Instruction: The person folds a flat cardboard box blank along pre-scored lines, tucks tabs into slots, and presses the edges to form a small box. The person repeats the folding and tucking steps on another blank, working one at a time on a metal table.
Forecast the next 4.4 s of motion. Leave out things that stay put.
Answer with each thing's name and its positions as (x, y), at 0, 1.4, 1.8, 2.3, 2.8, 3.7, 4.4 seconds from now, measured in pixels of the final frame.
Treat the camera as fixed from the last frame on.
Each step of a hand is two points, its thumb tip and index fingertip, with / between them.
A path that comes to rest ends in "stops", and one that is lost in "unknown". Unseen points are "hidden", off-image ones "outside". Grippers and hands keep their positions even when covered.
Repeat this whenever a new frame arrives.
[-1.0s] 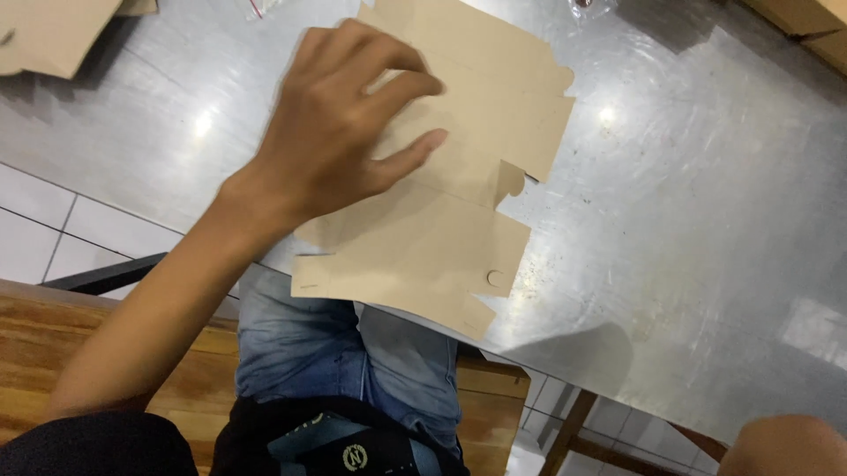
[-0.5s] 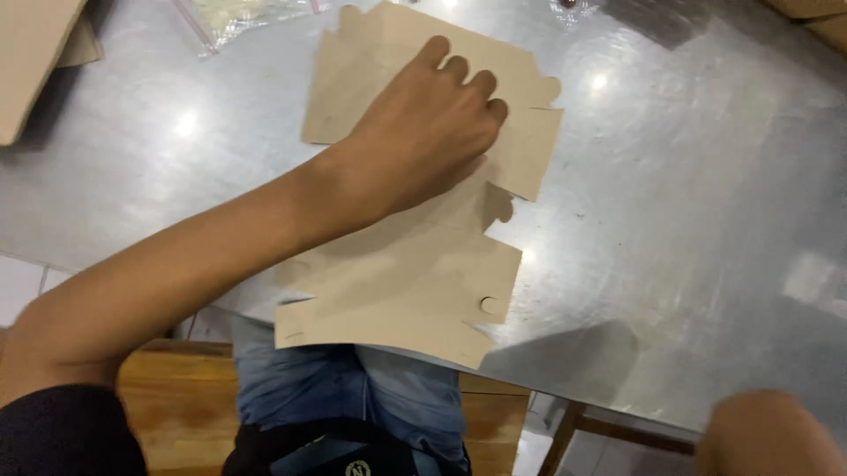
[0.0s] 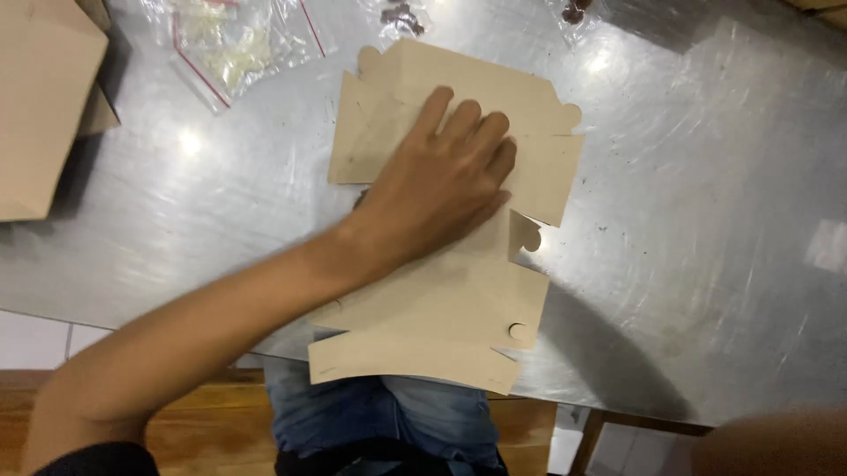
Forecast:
left hand: (506, 184)/(488, 143) (513, 227)/(489, 160) (491, 199)/(494, 156) (489, 198)/(496, 155) (485, 204)/(499, 148) stops

